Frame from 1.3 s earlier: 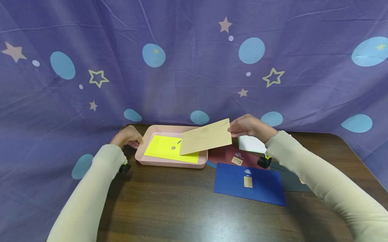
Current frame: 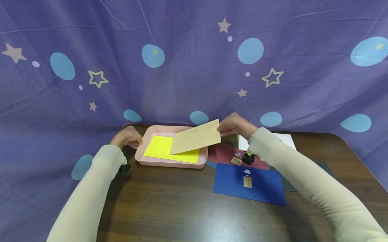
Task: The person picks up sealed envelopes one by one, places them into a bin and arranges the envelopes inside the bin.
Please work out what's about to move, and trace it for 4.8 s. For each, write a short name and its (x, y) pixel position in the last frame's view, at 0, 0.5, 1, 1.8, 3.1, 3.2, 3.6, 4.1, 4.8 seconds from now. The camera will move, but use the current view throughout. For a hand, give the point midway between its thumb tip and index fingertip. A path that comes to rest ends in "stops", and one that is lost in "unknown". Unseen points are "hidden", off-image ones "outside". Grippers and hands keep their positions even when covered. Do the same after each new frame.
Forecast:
tan envelope: (196, 137) (190, 138) (185, 139) (177, 141) (174, 143) stops
right hand: (213, 130) (207, 131) (202, 132) (196, 135) (194, 137) stops

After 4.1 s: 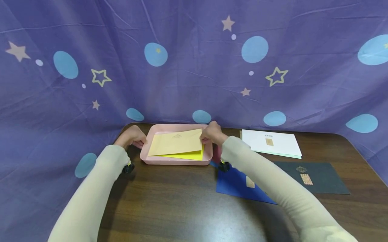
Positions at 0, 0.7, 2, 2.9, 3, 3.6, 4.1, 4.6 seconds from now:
royal blue envelope: (244, 186) (244, 186) (244, 186) (244, 186) (244, 186) (244, 186) (262, 181) (259, 180)
right hand: (197, 137) (198, 138) (212, 136) (239, 162) (240, 164) (247, 173) (250, 174) (251, 174)

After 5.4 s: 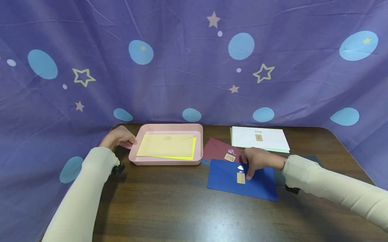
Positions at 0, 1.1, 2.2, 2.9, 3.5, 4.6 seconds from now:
royal blue envelope: (242, 179) (243, 178) (243, 170) (243, 162) (241, 152) (215, 125)
right hand: (241, 171) (244, 166) (245, 155) (245, 147) (244, 138) (226, 117)

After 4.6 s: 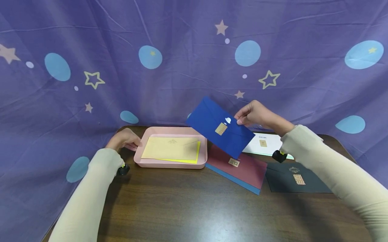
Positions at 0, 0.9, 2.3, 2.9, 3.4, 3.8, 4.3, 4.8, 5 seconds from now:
royal blue envelope: (221, 128) (198, 121) (181, 143) (179, 146) (176, 148) stops
right hand: (232, 121) (210, 115) (183, 128) (179, 131) stops

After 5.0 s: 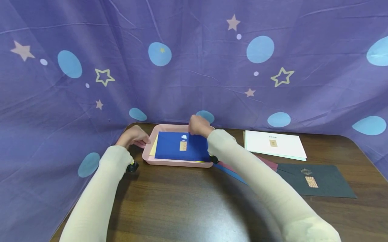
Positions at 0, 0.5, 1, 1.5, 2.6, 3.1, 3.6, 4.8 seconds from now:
right hand: (187, 132) (186, 133) (185, 136) (184, 135) (185, 137) (187, 134) (203, 127) (258, 143)

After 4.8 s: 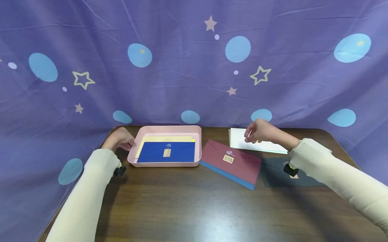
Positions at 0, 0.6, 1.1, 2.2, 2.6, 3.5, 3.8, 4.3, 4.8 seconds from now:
maroon envelope: (231, 162) (231, 162) (230, 161) (229, 161) (230, 160) (233, 156) (235, 154) stops
right hand: (241, 140) (244, 153) (244, 158) (247, 164) (248, 165) (254, 157) (256, 153) (257, 151) (257, 148)

